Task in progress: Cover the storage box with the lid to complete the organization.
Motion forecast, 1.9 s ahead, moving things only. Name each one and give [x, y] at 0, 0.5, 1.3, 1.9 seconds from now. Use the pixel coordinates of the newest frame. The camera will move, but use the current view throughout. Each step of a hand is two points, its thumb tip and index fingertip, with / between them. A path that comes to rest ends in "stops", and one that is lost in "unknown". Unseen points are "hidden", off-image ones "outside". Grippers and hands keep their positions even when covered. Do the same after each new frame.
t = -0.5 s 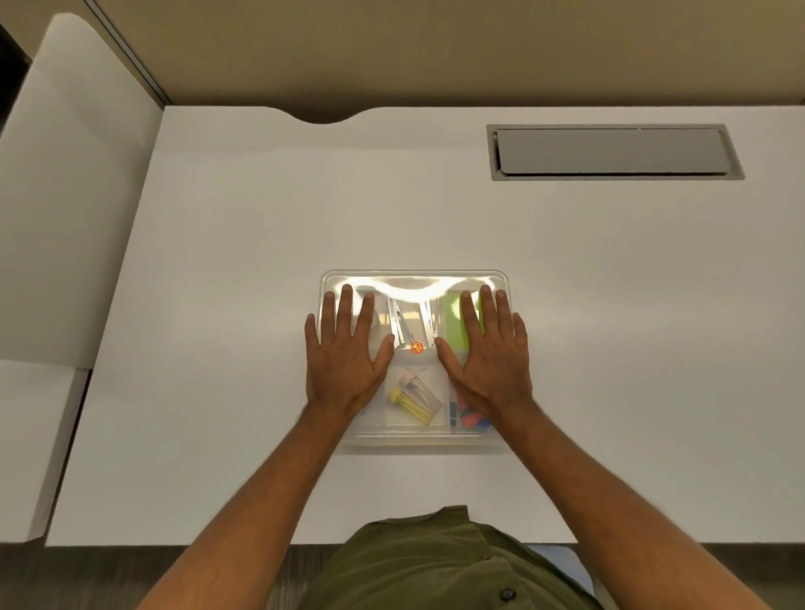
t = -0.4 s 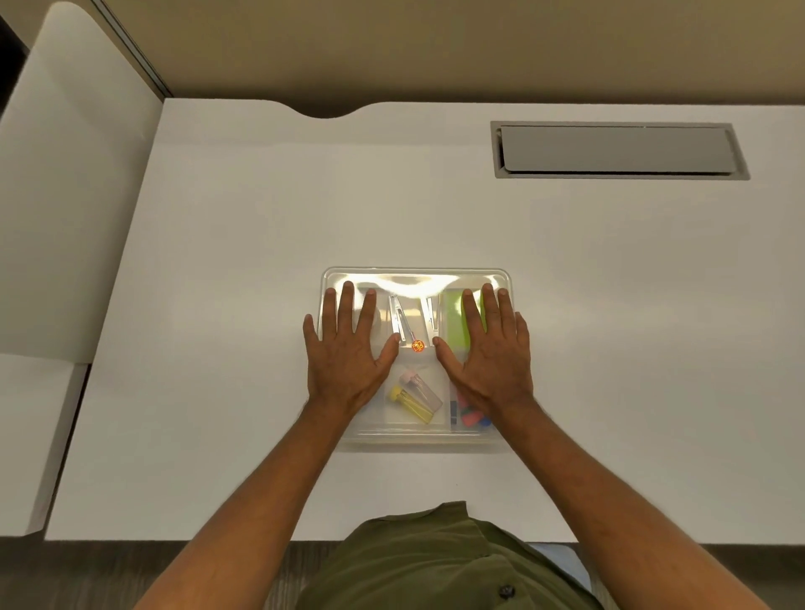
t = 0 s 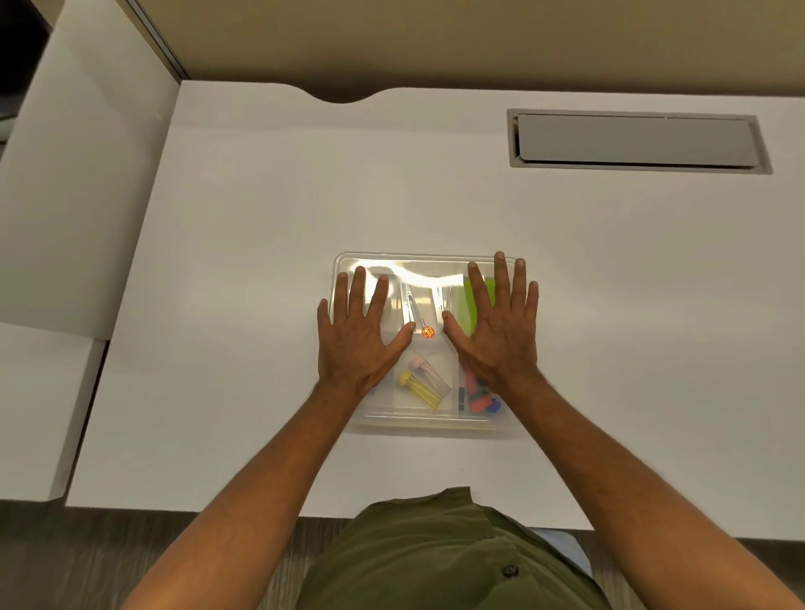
left hand: [407, 324]/[376, 277] [409, 327]/[377, 280] [417, 366]/[387, 319] [415, 369]/[389, 324]
right hand: [449, 313]/[480, 268] [451, 309]/[478, 271] [482, 362]/[496, 325] [484, 365]/[495, 329]

